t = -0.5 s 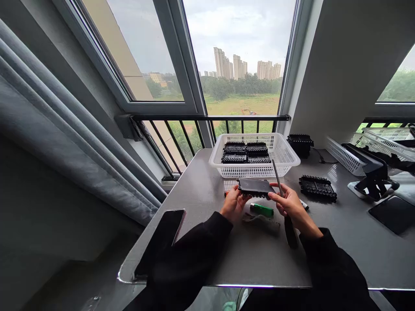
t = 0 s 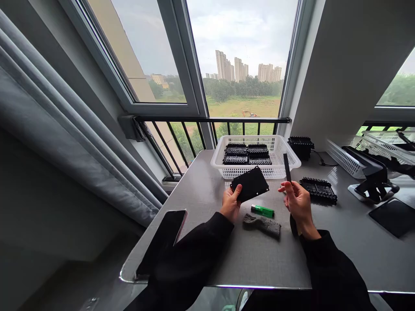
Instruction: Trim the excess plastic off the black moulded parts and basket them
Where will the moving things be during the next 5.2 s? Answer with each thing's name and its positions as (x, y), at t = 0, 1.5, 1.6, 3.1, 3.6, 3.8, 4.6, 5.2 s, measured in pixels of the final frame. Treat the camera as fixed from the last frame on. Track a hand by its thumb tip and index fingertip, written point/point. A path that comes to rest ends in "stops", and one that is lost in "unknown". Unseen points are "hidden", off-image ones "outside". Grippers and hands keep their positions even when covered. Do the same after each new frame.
black moulded plastic part: (250, 184) hidden hidden (253, 177) (252, 190) (249, 199) (245, 195) (244, 195)
metal file with yellow and black handle: (290, 190) (275, 201) (275, 201) (271, 196) stops
right hand: (285, 184)/(281, 187) (266, 198)/(276, 208) (266, 198)/(276, 209) (258, 187)/(253, 179) (259, 199)/(251, 186) (258, 205)/(249, 195) (261, 195)/(277, 201) (263, 195)/(278, 202)

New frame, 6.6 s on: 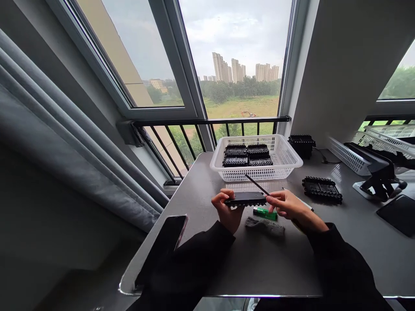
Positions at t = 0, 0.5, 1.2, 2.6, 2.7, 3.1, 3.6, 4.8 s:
black moulded plastic part: (247, 199) (255, 185) (249, 192) (253, 194) (253, 194) (246, 191) (246, 198) (244, 207)
metal file with yellow and black handle: (276, 199) (284, 193) (285, 192) (288, 196) (289, 195) (283, 192) (280, 200) (283, 206)
left hand: (245, 200)/(229, 201) (256, 205)/(241, 183) (247, 196)/(237, 188) (249, 199)/(241, 192) (248, 199)/(240, 191) (239, 196)/(232, 188) (233, 194)/(232, 193) (234, 191)/(234, 190)
right hand: (266, 197)/(265, 204) (268, 191)/(271, 190) (278, 185)/(288, 199) (276, 192)/(288, 202) (278, 189)/(290, 201) (274, 189)/(275, 188) (272, 198)/(269, 194) (255, 205)/(252, 203)

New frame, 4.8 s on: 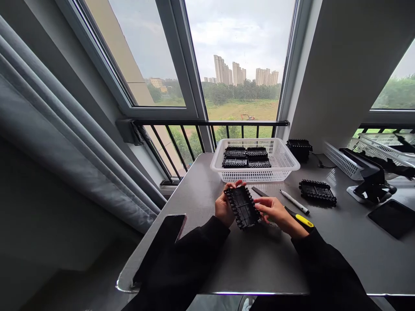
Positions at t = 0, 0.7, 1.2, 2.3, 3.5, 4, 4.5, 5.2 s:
black moulded plastic part: (243, 206) (237, 194) (241, 195) (244, 197) (260, 148) (255, 148) (248, 145) (261, 149)
folded grey sandpaper: (266, 231) (261, 227) (262, 210) (268, 179) (270, 130) (266, 140) (261, 150) (272, 131)
left hand: (234, 191)/(234, 190) (222, 181)/(239, 178) (227, 183)/(243, 178) (233, 181)/(246, 177) (247, 132)/(261, 131) (241, 131)/(258, 129) (235, 129)/(250, 126) (250, 131)/(267, 135)
right hand: (254, 205)/(250, 203) (253, 221)/(253, 217) (266, 208)/(263, 206) (268, 186)/(260, 174) (272, 144)/(264, 129) (265, 153)/(258, 140) (263, 161)/(254, 150) (274, 143)/(266, 126)

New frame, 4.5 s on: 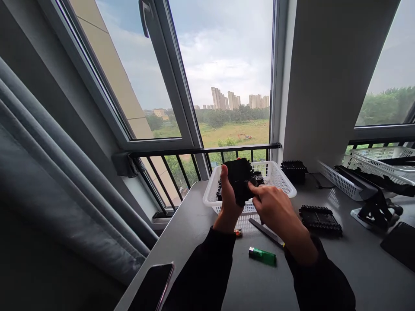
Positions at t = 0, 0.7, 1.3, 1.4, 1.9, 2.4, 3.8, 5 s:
black moulded plastic part: (239, 180) (253, 183) (245, 181) (245, 181) (235, 178) (248, 181) (248, 182) (245, 184)
folded grey sandpaper: (252, 187) (260, 169) (250, 182) (251, 181) (245, 193) (262, 206) (245, 181) (262, 169)
left hand: (224, 165)/(241, 159) (239, 165)/(257, 167) (231, 164)/(247, 161) (230, 164)/(246, 161) (219, 162)/(236, 159) (233, 165)/(250, 161) (235, 166)/(249, 167) (244, 168)/(240, 165)
right hand: (256, 195)/(247, 183) (264, 178)/(255, 161) (254, 190)/(243, 179) (255, 188)/(245, 178) (249, 201)/(238, 190) (264, 189)/(257, 201) (251, 193)/(237, 179) (262, 178)/(255, 165)

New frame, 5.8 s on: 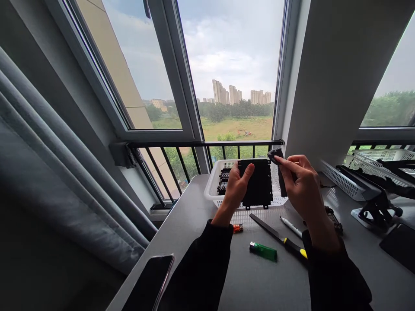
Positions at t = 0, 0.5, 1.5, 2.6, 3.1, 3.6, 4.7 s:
black moulded plastic part: (255, 182) (255, 183) (254, 181) (249, 179) (262, 195) (240, 172) (271, 172)
folded grey sandpaper: (278, 165) (263, 171) (257, 177) (250, 199) (265, 169) (253, 187) (296, 161)
left hand: (254, 165)/(251, 163) (253, 164)/(251, 165) (243, 160)/(247, 167) (227, 160)/(235, 160) (250, 164)/(266, 169) (227, 162)/(228, 162) (272, 186)/(266, 167)
right hand: (282, 165)/(274, 157) (266, 178)/(255, 175) (263, 185)/(248, 177) (258, 204)/(247, 207) (271, 174)/(262, 165) (261, 195)/(246, 191) (301, 159)/(304, 148)

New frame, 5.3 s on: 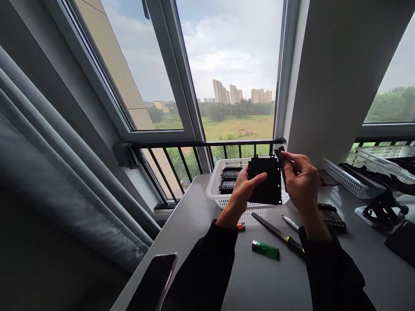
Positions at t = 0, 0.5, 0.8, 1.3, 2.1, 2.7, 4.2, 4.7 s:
black moulded plastic part: (265, 180) (259, 176) (242, 169) (242, 167) (267, 221) (252, 207) (260, 214) (261, 214)
folded grey sandpaper: (281, 162) (273, 163) (262, 176) (249, 269) stops
white marker pen with black cap: (292, 225) (292, 225) (292, 225) hidden hidden (291, 230) (284, 224) (275, 227)
left hand: (269, 174)/(263, 165) (262, 169)/(255, 162) (246, 162)/(239, 159) (247, 171)/(237, 166) (250, 223)/(247, 209) (245, 222)/(245, 214) (256, 228)/(251, 222) (258, 230)/(253, 223)
right hand: (287, 161)/(281, 154) (274, 171)/(268, 159) (268, 184)/(256, 178) (250, 227)/(240, 215) (279, 238)/(274, 230) (293, 228)/(292, 224) (271, 222)/(272, 228) (264, 227)/(266, 230)

